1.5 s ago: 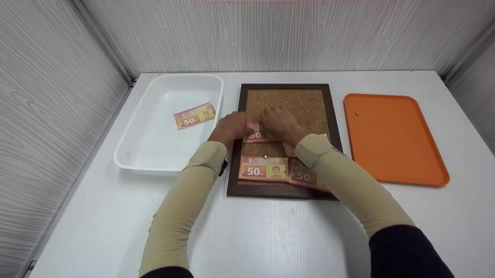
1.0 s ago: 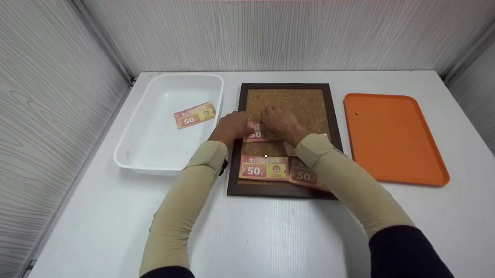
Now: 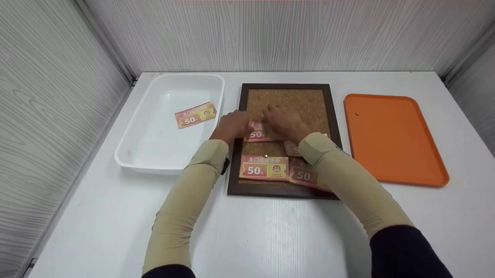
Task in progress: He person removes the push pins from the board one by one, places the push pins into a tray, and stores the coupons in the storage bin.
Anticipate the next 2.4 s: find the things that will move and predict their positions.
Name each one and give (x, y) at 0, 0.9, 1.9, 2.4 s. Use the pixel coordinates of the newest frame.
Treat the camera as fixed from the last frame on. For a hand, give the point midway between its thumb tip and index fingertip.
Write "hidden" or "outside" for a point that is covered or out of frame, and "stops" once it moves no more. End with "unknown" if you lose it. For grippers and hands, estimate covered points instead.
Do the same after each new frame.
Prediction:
pink and yellow coupon: (264, 131) (264, 122) (259, 112) (256, 112)
left hand: (245, 125) (245, 109) (239, 97) (237, 97)
right hand: (265, 115) (276, 111) (290, 97) (299, 94)

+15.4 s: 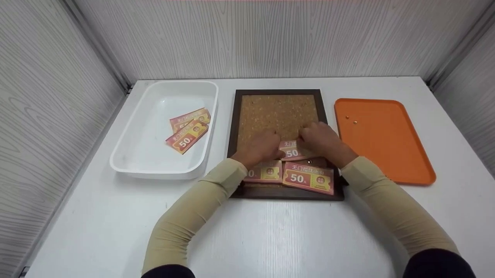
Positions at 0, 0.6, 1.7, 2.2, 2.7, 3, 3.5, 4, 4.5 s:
pink and yellow coupon: (300, 150) (300, 150) (300, 150) (300, 150) (300, 150) (300, 150) (298, 147) (295, 142) (289, 138)
left hand: (278, 147) (278, 147) (277, 149) (278, 149) (275, 145) (274, 146) (276, 140) (274, 134) (270, 125)
right hand: (297, 136) (295, 137) (295, 138) (296, 136) (296, 135) (296, 132) (298, 130) (300, 125) (306, 121)

